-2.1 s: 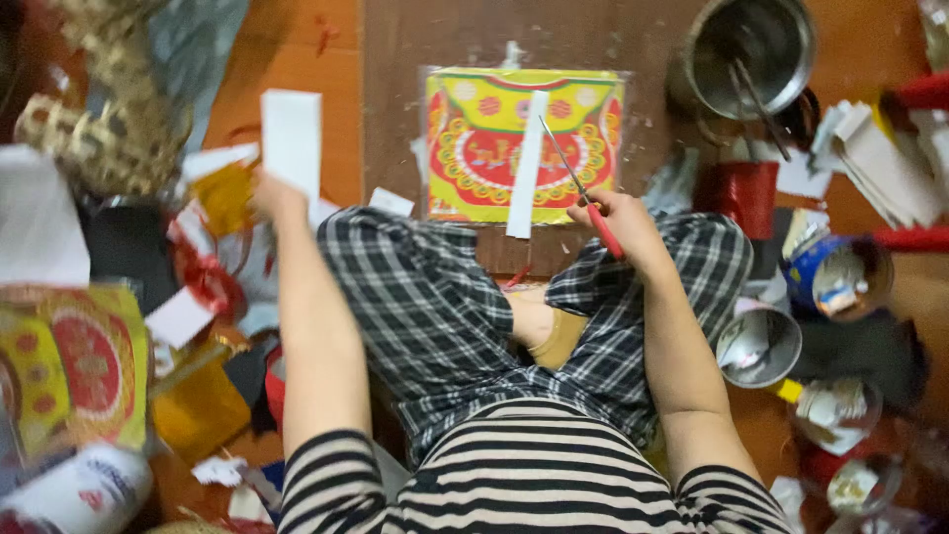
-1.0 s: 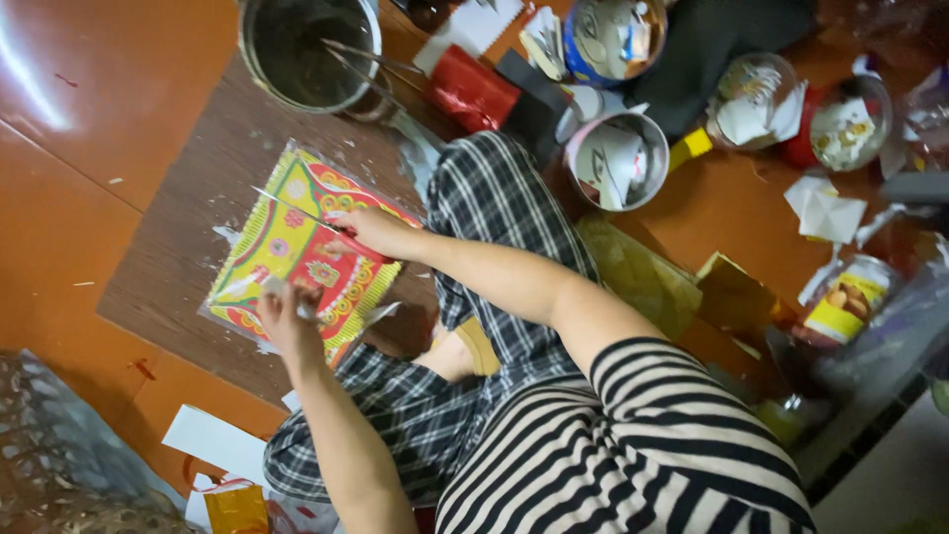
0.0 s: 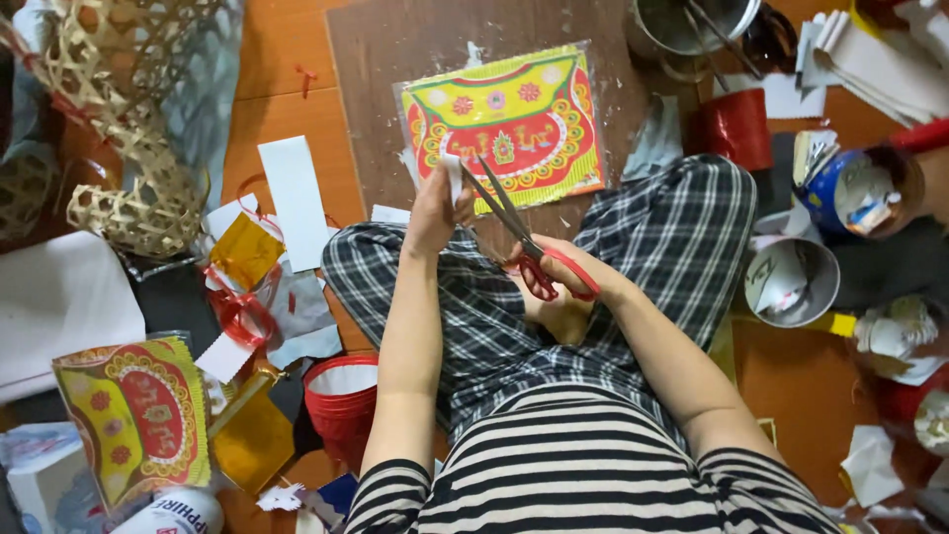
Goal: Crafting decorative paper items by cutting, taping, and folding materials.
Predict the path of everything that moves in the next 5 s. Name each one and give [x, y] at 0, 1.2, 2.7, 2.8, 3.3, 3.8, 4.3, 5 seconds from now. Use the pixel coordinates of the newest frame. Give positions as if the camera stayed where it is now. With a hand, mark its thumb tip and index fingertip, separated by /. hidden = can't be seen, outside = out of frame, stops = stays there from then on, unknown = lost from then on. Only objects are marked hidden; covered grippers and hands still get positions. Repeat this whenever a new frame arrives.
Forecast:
red-handled scissors: [529, 245] [571, 246] [498, 258] [498, 258] [499, 255] [502, 246] [501, 238] [515, 204]
narrow white paper strip: [451, 178] [424, 132] [418, 189] [414, 187] [435, 193] [453, 195] [469, 197] [471, 160]
left hand: [433, 159]/[460, 175] [446, 161]/[461, 167] [400, 166]/[425, 166] [398, 165]/[422, 161] [410, 163]/[434, 163] [436, 157]/[433, 160] [456, 166]/[452, 170] [469, 188]/[481, 191]
right hand: [540, 259]/[515, 265] [544, 224]/[535, 222] [482, 264]/[484, 254] [482, 263]/[492, 263] [477, 264]/[488, 263] [485, 254]/[495, 256] [474, 237]/[488, 239] [503, 206]/[500, 209]

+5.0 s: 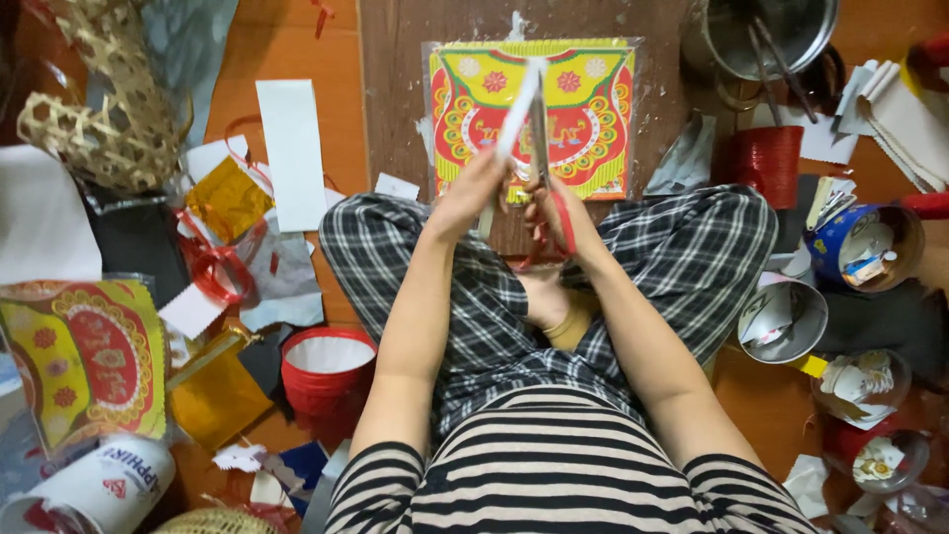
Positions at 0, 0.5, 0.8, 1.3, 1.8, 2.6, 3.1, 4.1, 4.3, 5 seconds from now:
red-handled scissors: [546, 185] [504, 230] [500, 227] [504, 224] [508, 227] [529, 245] [522, 221] [526, 220] [532, 208] [624, 214]
narrow white paper strip: [512, 131] [444, 126] [446, 119] [456, 129] [457, 136] [483, 166] [507, 185] [506, 183] [519, 170] [476, 110]
left hand: [500, 160]/[511, 165] [406, 114]/[433, 116] [410, 117]/[439, 120] [412, 120]/[443, 129] [415, 115]/[447, 129] [447, 112]/[450, 115] [478, 132]/[480, 135] [498, 144]/[495, 143] [513, 153]/[509, 150] [426, 131]/[425, 119]
right hand: [534, 186]/[528, 188] [499, 254]/[495, 242] [490, 246]/[494, 242] [493, 245]/[502, 234] [487, 245]/[502, 237] [498, 239]/[512, 232] [495, 223]/[512, 217] [514, 217]/[514, 209] [513, 210]/[518, 200] [585, 203]/[589, 195]

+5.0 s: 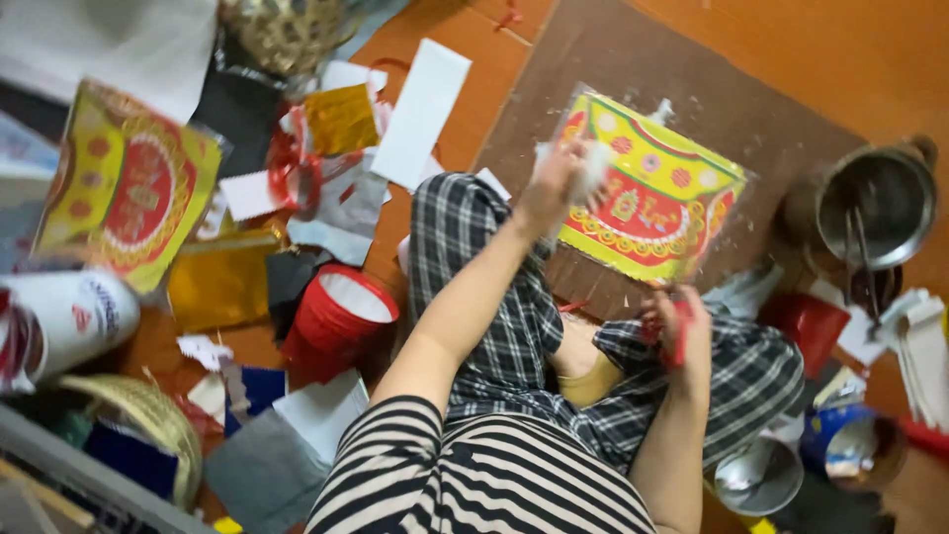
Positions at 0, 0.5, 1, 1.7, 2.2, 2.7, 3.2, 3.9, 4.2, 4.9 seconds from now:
red-handled scissors: [678, 319] [745, 234] [701, 242] [728, 216] [732, 219] [732, 219] [732, 219] [732, 219] [732, 219] [739, 229]
narrow white paper strip: [586, 171] [672, 205] [482, 104] [460, 102] stops
red strip with white back: [249, 194] [249, 194] [249, 194] [249, 194] [249, 194] [247, 188] [185, 167] [610, 216] [556, 196] [591, 179]
tangled red ribbon: [294, 171] [294, 171] [294, 171] [294, 171] [294, 171] [294, 171] [260, 143] [288, 140] stops
left hand: [585, 160]/[589, 150] [597, 219]/[608, 216] [441, 142]/[442, 127] [385, 174]/[402, 181] [261, 201]/[254, 195] [239, 191]/[216, 190] [153, 182]/[111, 185] [586, 240]/[576, 235] [601, 153]/[591, 151] [621, 160]/[628, 127]
right hand: [656, 291]/[660, 287] [704, 221]/[730, 202] [660, 246]/[668, 237] [704, 227]/[727, 220] [690, 240]/[703, 235] [667, 251]/[680, 243] [661, 248]/[670, 235] [615, 227]/[633, 201] [606, 244]/[606, 222] [733, 241]/[783, 223]

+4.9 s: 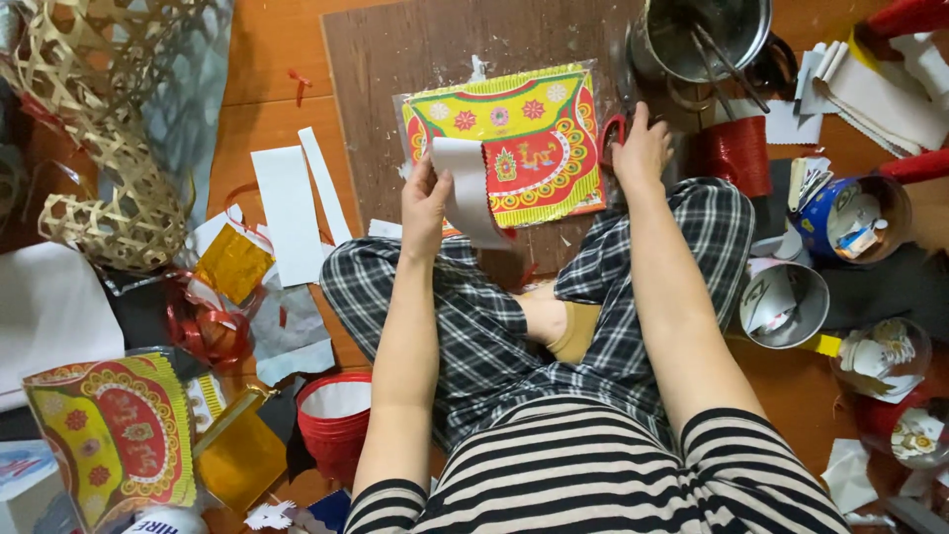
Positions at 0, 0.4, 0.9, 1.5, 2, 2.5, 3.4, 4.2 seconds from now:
red-handled scissors: [617, 126] [568, 200] [560, 256] [576, 181] [612, 158] stops
red strip with white back: [464, 181] [467, 185] [474, 188] [492, 202] [495, 173] [487, 194] [484, 194] [491, 225]
white zigzag-edged paper strip: hidden hidden hidden hidden hidden hidden [468, 249] [239, 345]
left hand: [451, 175]/[436, 144] [448, 178]/[442, 144] [451, 182]/[445, 148] [466, 201]/[467, 173] [469, 202]/[466, 183] [469, 199]/[477, 188] [482, 194]/[466, 167] [206, 303]/[156, 316]
right hand: [614, 146]/[640, 104] [546, 243]/[559, 232] [576, 269]/[553, 275] [566, 184]/[574, 175] [496, 212]/[513, 221] outside [517, 195]/[517, 195] [507, 206]/[503, 172]

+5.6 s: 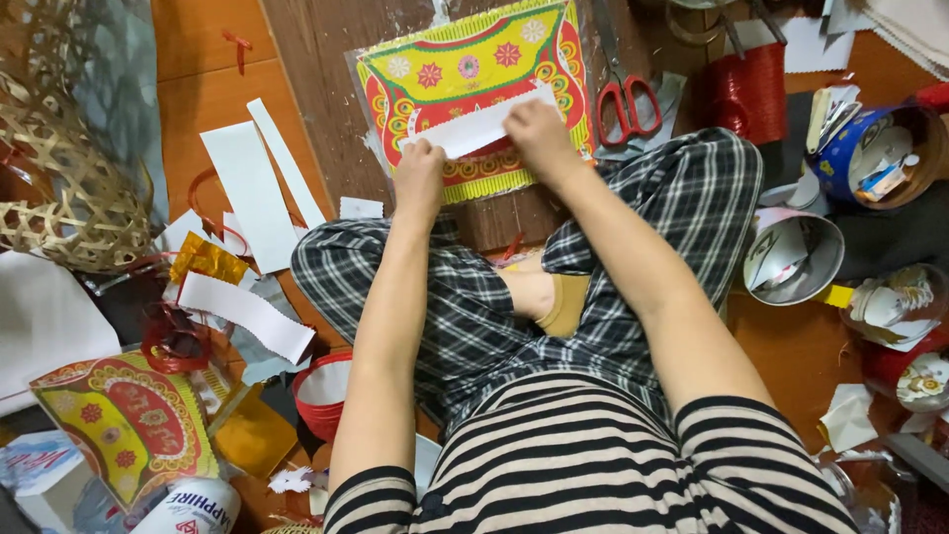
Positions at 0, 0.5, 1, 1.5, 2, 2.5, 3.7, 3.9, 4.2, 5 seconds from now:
red strip with white back: [477, 128] [470, 129] [472, 129] [475, 128] [474, 128] [481, 126] [470, 104] [466, 100] [475, 114] [394, 80]
left hand: [438, 162]/[437, 159] [407, 153]/[401, 162] [405, 151]/[398, 157] [408, 146]/[399, 150] [406, 145]/[399, 149] [445, 138]/[421, 135] [435, 128]/[407, 100] [402, 99]/[369, 72] [455, 145]/[439, 114] [429, 103]/[417, 100]
right hand: [507, 126]/[504, 124] [528, 102]/[532, 106] [525, 104]/[531, 104] [530, 100]/[541, 102] [530, 100]/[542, 100] [530, 101]/[544, 104] [520, 104]/[523, 83] [518, 95]/[515, 67] [506, 117]/[501, 75] [629, 88]/[650, 59]

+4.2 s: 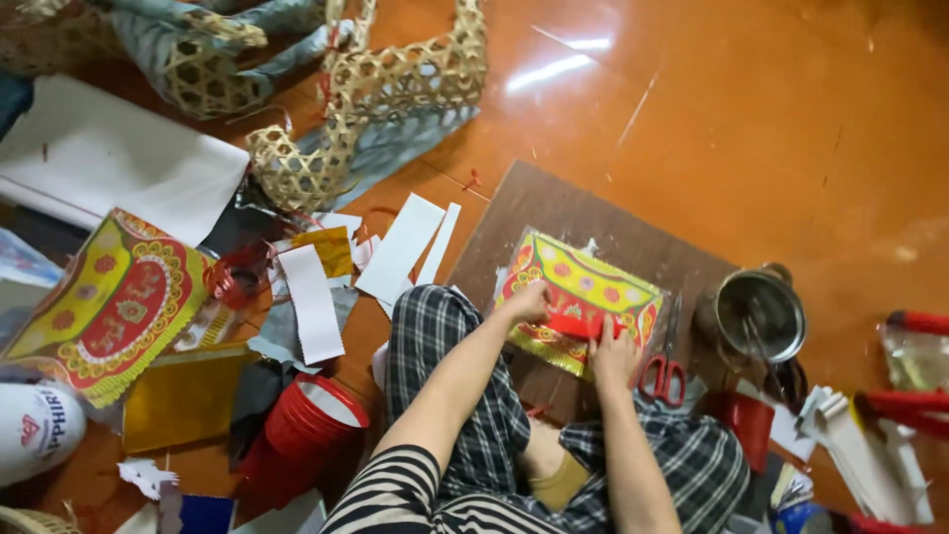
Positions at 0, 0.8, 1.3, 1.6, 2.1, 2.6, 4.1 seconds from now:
red-handled scissors: [664, 360] [664, 360] [716, 360] [653, 387] [641, 408] [641, 396] [648, 393]
red strip with white back: [578, 319] [574, 262] [574, 262] [569, 257] [574, 258] [606, 284] [584, 358]
left hand: [558, 324]/[561, 300] [582, 287]/[575, 281] [580, 279]/[570, 270] [575, 274]/[564, 263] [578, 273]/[569, 263] [604, 308]/[598, 286] [598, 331]/[599, 315]
right hand: [589, 338]/[607, 313] [680, 385]/[702, 378] [680, 391]/[719, 368] [605, 432]/[612, 418] [640, 442]/[596, 423] [659, 417]/[596, 392] [616, 386]/[588, 388]

